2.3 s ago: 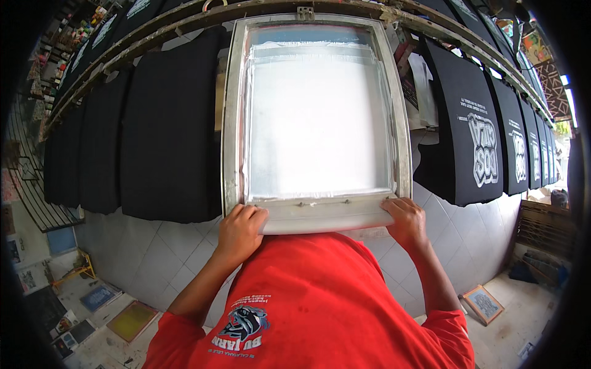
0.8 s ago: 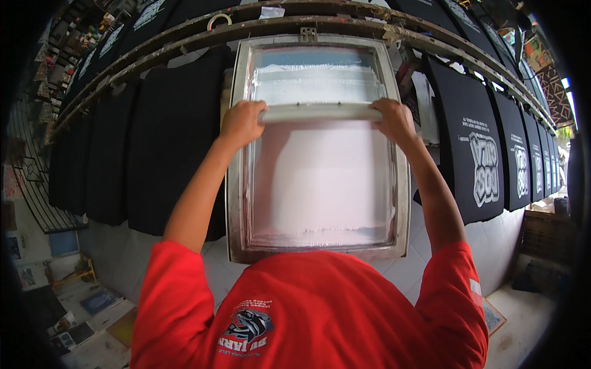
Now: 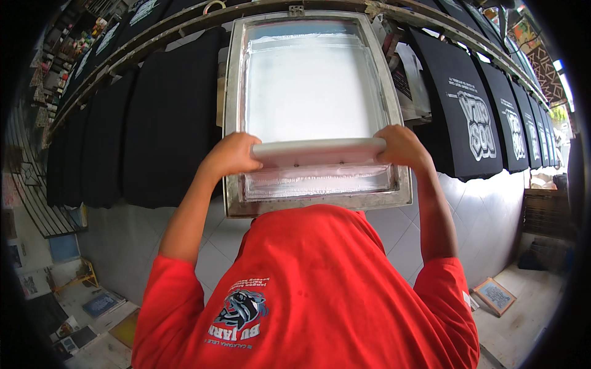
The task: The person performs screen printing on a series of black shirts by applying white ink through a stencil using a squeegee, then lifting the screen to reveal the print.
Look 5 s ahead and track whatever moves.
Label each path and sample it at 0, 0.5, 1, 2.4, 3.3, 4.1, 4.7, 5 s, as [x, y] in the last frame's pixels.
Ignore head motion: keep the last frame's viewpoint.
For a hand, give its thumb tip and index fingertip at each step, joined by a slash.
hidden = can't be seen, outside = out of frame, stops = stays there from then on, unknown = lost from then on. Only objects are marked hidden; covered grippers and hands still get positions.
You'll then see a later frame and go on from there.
wide metal squeegee: [319, 152] [320, 179] [318, 162] [305, 44] [319, 192] [318, 203] [310, 105] [310, 45]
left hand: [257, 168]/[255, 158] [254, 189]/[257, 178] [252, 173]/[258, 160] [254, 55]/[257, 50] [249, 202]/[261, 183] [256, 215]/[264, 198] [250, 121]/[263, 101] [253, 59]/[255, 51]
right hand: [382, 158]/[378, 144] [384, 177]/[380, 167] [383, 162]/[377, 152] [356, 51]/[353, 41] [389, 193]/[379, 178] [385, 203]/[375, 188] [373, 109]/[360, 94] [358, 53]/[353, 41]

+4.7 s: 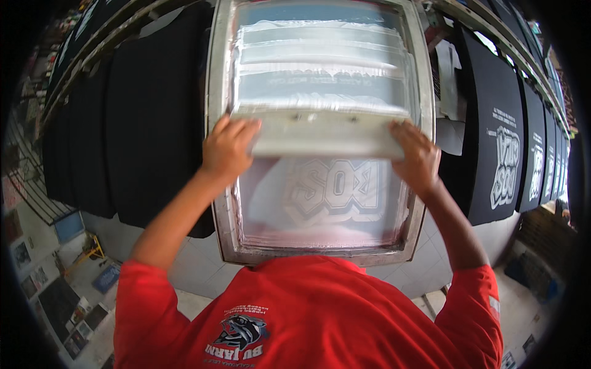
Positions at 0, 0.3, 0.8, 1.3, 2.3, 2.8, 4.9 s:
wide metal squeegee: [323, 135] [332, 36] [327, 78] [322, 254] [325, 187] [328, 62] [329, 202]
left hand: [244, 146]/[259, 123] [248, 53]/[251, 39] [251, 82]/[259, 69] [252, 253]/[263, 241] [248, 195]/[262, 180] [251, 72]/[256, 57] [252, 203]/[258, 192]
right hand: [402, 146]/[392, 126] [400, 59]/[395, 37] [400, 91]/[392, 71] [392, 260]/[386, 247] [399, 195]/[392, 178] [402, 80]/[396, 61] [401, 213]/[396, 200]

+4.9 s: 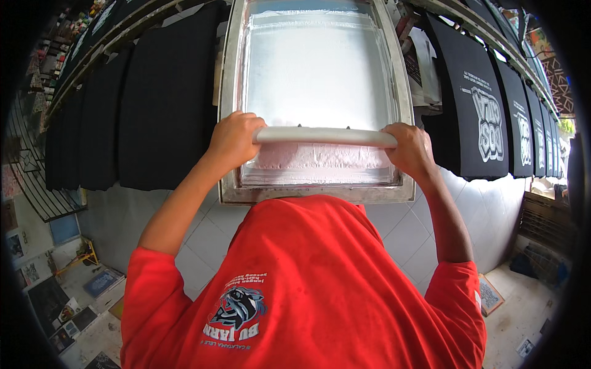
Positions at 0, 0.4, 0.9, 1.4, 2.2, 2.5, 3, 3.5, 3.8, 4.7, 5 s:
wide metal squeegee: [324, 137] [325, 145] [324, 124] [325, 90] [322, 188] [328, 132] [322, 178] [318, 61] [314, 13] [322, 124] [321, 196]
left hand: [255, 142]/[261, 132] [256, 154]/[267, 136] [258, 131]/[263, 121] [257, 101]/[262, 89] [254, 196]/[264, 180] [255, 143]/[262, 132] [255, 191]/[265, 174] [256, 74]/[267, 57] [260, 23]/[264, 16] [245, 137]/[255, 119] [251, 204]/[262, 189]
right hand: [392, 147]/[385, 136] [389, 149]/[383, 136] [388, 132]/[385, 116] [388, 101]/[385, 87] [385, 194]/[379, 180] [392, 148]/[388, 135] [387, 180]/[381, 165] [379, 71]/[371, 56] [368, 25]/[364, 13] [399, 134]/[393, 119] [391, 203]/[383, 190]

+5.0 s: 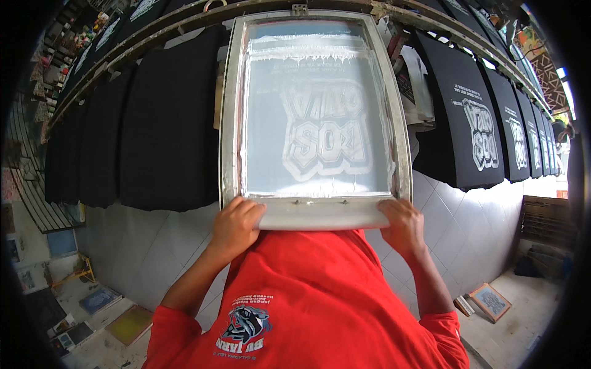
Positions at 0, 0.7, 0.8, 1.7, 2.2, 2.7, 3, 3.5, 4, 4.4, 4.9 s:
wide metal squeegee: [320, 214] [322, 211] [320, 208] [309, 41] [321, 195] [321, 166] [321, 208] [319, 131] [313, 45] [323, 141] [322, 209]
left hand: [252, 223]/[262, 208] [256, 219]/[262, 204] [254, 219]/[263, 203] [257, 46]/[260, 36] [244, 205]/[257, 186] [251, 177]/[260, 164] [253, 212]/[262, 199] [253, 144]/[265, 129] [256, 51]/[258, 42] [243, 156]/[253, 137] [269, 223]/[271, 207]
right hand: [389, 218]/[381, 205] [390, 213]/[382, 200] [387, 211]/[379, 196] [363, 45]/[362, 31] [393, 201]/[385, 186] [386, 176]/[381, 164] [388, 209]/[381, 197] [381, 135]/[371, 119] [364, 51]/[363, 39] [399, 149]/[394, 133] [381, 212]/[380, 198]

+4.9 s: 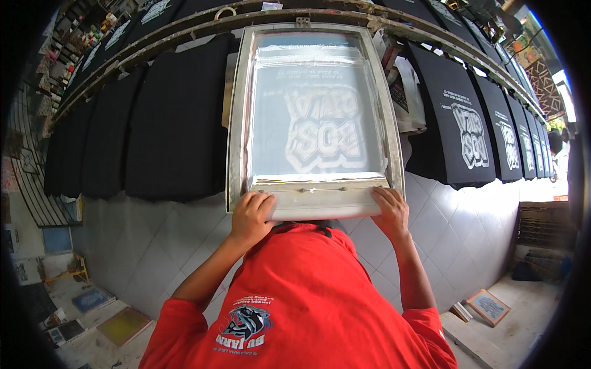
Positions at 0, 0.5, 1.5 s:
wide metal squeegee: [321, 201] [317, 199] [221, 210]
metal-framed printing screen: [314, 116] [310, 116] [221, 113]
left hand: [271, 214]/[273, 198] [228, 183]/[228, 186] [137, 194]/[143, 197]
right hand: [376, 206]/[374, 192] [400, 182]/[394, 184] [306, 182]/[312, 179]

